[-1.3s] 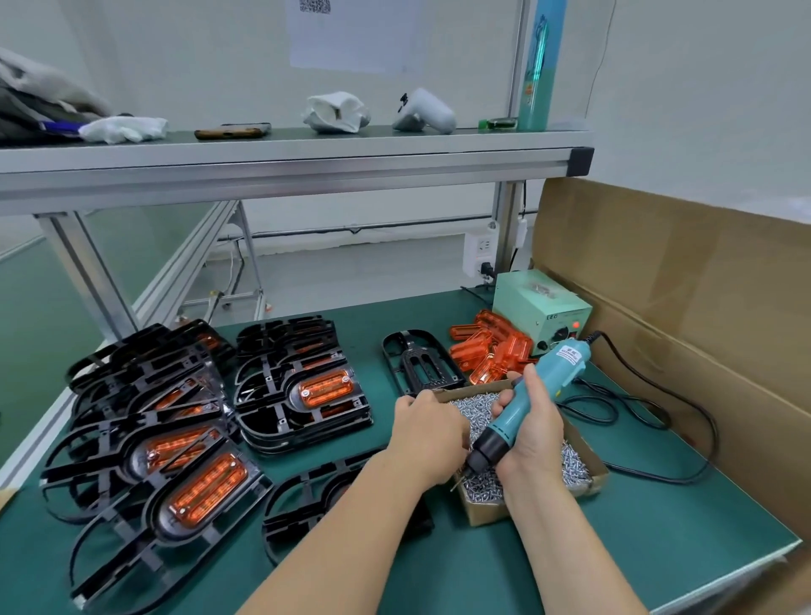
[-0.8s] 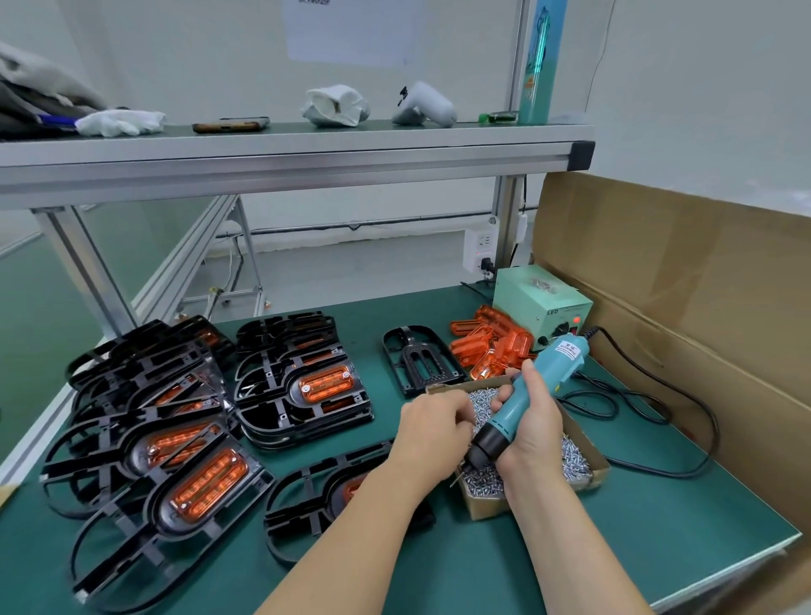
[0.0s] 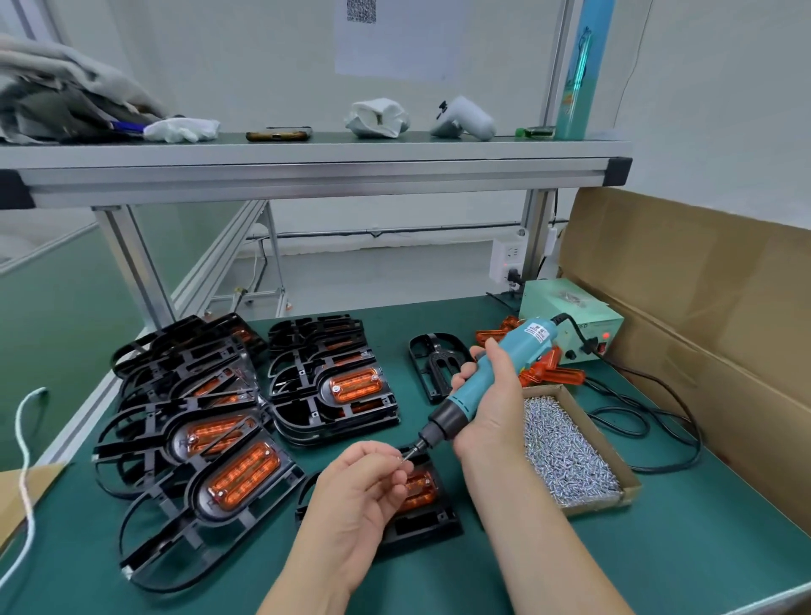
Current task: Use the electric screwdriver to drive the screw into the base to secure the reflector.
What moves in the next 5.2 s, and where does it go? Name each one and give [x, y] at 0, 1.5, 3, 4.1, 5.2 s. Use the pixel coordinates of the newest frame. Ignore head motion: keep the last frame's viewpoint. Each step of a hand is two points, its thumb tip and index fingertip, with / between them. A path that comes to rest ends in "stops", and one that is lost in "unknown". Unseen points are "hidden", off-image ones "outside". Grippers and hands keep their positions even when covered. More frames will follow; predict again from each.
teal electric screwdriver: [485, 380] [476, 389] [470, 399] [472, 382] [370, 369]
black base with orange reflector fitted: [390, 510] [390, 510] [390, 510] [356, 511] [344, 517]
small silver screw: [407, 458] [389, 452] [390, 451] [382, 454] hidden
left hand: [404, 468]/[398, 459] [386, 460]/[381, 455] [381, 455]/[389, 431] [384, 493]/[351, 443] [396, 549]/[354, 459]
right hand: [480, 338]/[473, 351] [466, 354]/[463, 364] [461, 367]/[460, 377] [463, 348]/[464, 355] [332, 365]/[343, 367]

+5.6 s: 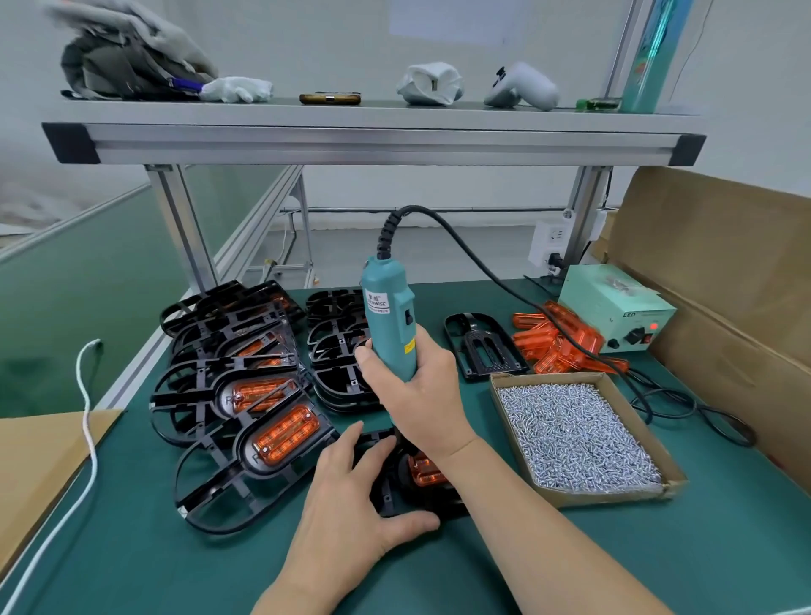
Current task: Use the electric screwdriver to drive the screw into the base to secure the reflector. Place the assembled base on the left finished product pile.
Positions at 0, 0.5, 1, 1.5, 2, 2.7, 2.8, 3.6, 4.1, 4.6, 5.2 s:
teal electric screwdriver: [398, 355] [383, 368] [380, 372] [520, 339] [532, 379] stops
black base with orange reflector fitted: [394, 481] [392, 477] [398, 477] [404, 469] [409, 468] [410, 465] [410, 465] [399, 440] [392, 389] [401, 400] [389, 382]
left hand: [440, 527]/[396, 425] [432, 522]/[398, 430] [435, 527]/[405, 434] [435, 519]/[396, 436] [436, 518]/[396, 431] [440, 517]/[395, 432] [440, 517]/[394, 434] [427, 473]/[369, 415] [415, 422]/[364, 379] [422, 464]/[430, 369] [403, 439]/[401, 382]
right hand: [358, 349]/[373, 354] [347, 363]/[367, 371] [344, 369]/[365, 374] [514, 296]/[515, 309] [526, 354]/[557, 365] [541, 380]/[554, 362] [543, 379]/[550, 361] [547, 375]/[549, 351] stops

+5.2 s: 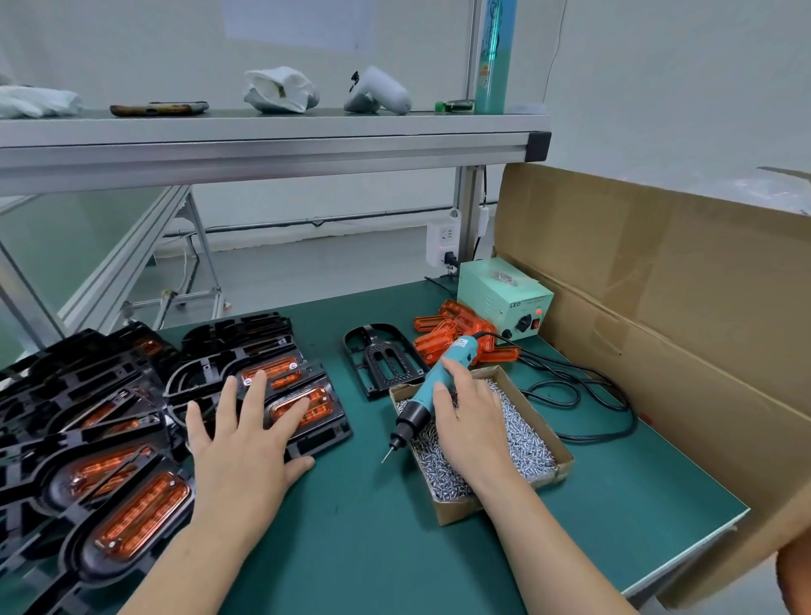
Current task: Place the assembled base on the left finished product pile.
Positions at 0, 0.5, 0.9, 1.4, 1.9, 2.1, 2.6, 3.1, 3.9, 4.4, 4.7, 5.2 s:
black plastic base frame: [383, 358] [383, 358] [383, 358] [383, 358] [383, 358] [383, 358] [369, 358] [375, 354] [347, 346] [337, 374] [317, 395] [294, 445]
left hand: [304, 479]/[296, 416] [309, 458]/[300, 401] [314, 439]/[294, 402] [302, 453]/[294, 411] [313, 465]/[298, 420] [302, 474]/[283, 430] [290, 468]/[272, 435] [291, 467]/[273, 435] [292, 464]/[262, 412] [288, 422]/[288, 380] [290, 426]/[285, 425] [289, 489]/[285, 501]
right hand: [444, 380]/[446, 354] [444, 381]/[446, 355] [444, 380]/[446, 355] [445, 381]/[447, 354] [443, 380]/[451, 351] [420, 348]/[421, 327] [387, 364]/[388, 348] [391, 354]/[402, 335] [357, 352]/[349, 340] [365, 378]/[344, 367] [365, 385]/[345, 380] [418, 378]/[406, 380]

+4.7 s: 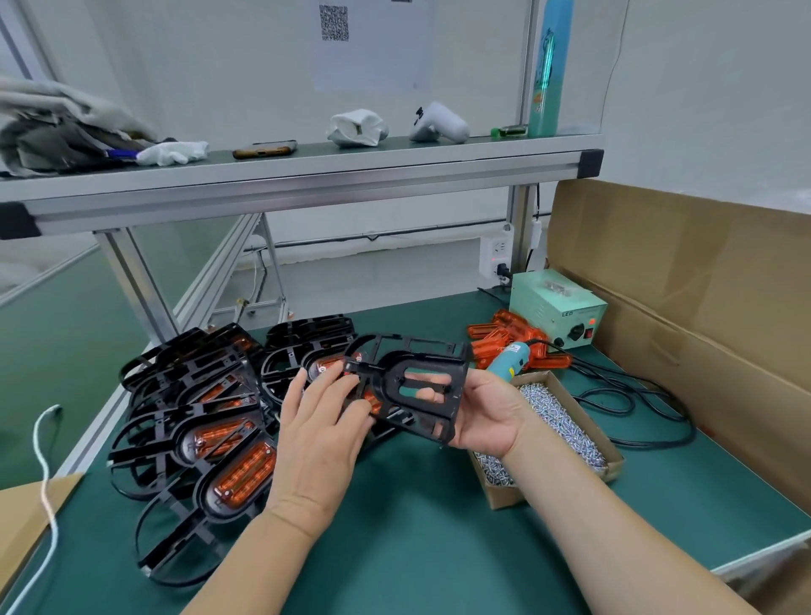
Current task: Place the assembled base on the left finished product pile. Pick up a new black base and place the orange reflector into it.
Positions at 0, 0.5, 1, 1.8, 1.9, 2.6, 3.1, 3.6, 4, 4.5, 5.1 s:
black plastic base frame: [387, 384] [367, 424] [364, 480] [378, 494] stops
orange reflector: hidden hidden hidden hidden hidden [550, 363] [565, 351] [469, 389] [419, 438] [401, 455] [361, 435]
left hand: [364, 409]/[359, 409] [364, 460]/[359, 471] [349, 521]/[358, 520] [399, 513]/[384, 480] [398, 514]/[381, 486] [397, 514]/[380, 493] [398, 512]/[379, 494] [399, 509]/[381, 490] [387, 497]/[355, 442] [384, 490]/[360, 448] [360, 457]/[341, 443]
right hand: [428, 377]/[409, 373] [473, 376]/[462, 378] [485, 372]/[513, 370] [493, 378]/[526, 366] [495, 369]/[527, 361] [562, 352]/[552, 351] [578, 351]/[567, 336] [481, 395]/[488, 356] [438, 447]/[437, 408] [421, 461]/[416, 422] [480, 435]/[482, 407]

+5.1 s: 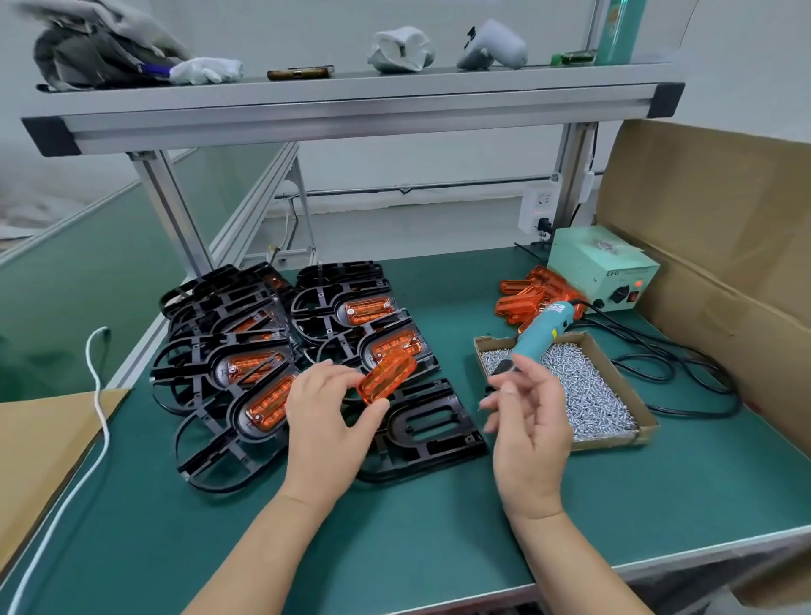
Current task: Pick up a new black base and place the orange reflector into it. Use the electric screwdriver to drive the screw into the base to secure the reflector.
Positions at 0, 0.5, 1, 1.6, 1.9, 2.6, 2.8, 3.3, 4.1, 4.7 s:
orange reflector: [387, 375] [432, 407] [438, 417] [446, 416] [445, 416] [436, 418] [437, 418] [439, 417] [435, 422] [443, 436]
left hand: [385, 396]/[367, 382] [432, 415]/[416, 385] [438, 418]/[418, 382] [453, 406]/[437, 397] [449, 408]/[436, 400] [421, 400]/[413, 405] [424, 400]/[417, 402] [431, 404]/[422, 401] [426, 420]/[424, 421] [447, 415]/[436, 414]
right hand: [508, 385]/[513, 357] [522, 384]/[536, 360] [522, 384]/[534, 360] [523, 386]/[534, 360] [524, 385]/[533, 361] [523, 386]/[532, 362] [523, 386]/[532, 360] [522, 386]/[529, 361] [517, 357]/[537, 343] [516, 338]/[553, 328]

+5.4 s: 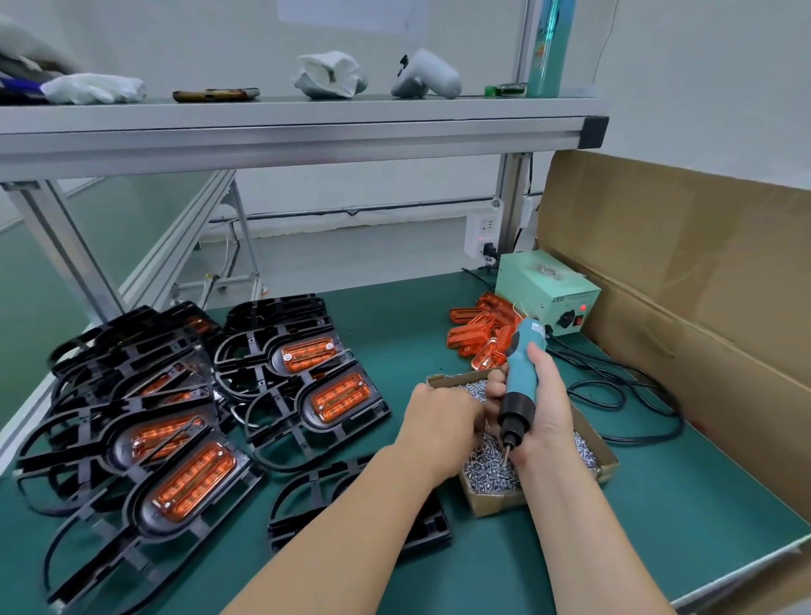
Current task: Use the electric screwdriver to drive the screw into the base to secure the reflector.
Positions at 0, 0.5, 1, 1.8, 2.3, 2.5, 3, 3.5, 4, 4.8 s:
teal electric screwdriver: [522, 380] [529, 365] [523, 368] [469, 368] [466, 373] [467, 375] [469, 378] [476, 379] stops
left hand: [471, 419]/[472, 426] [469, 421]/[481, 419] [462, 408]/[468, 410] [392, 471]/[399, 462] [375, 468]/[390, 466] [374, 469]/[388, 465] [379, 472]/[392, 461] [386, 472]/[404, 459] [378, 473]/[401, 440] [388, 465]/[395, 437]
right hand: [523, 340]/[507, 360] [513, 340]/[498, 331] [509, 328]/[498, 329] [455, 326]/[458, 338] [446, 336]/[452, 342] [449, 335]/[454, 347] [451, 339]/[458, 350] [456, 341]/[463, 349] [459, 345]/[466, 350] [485, 333]/[471, 348]

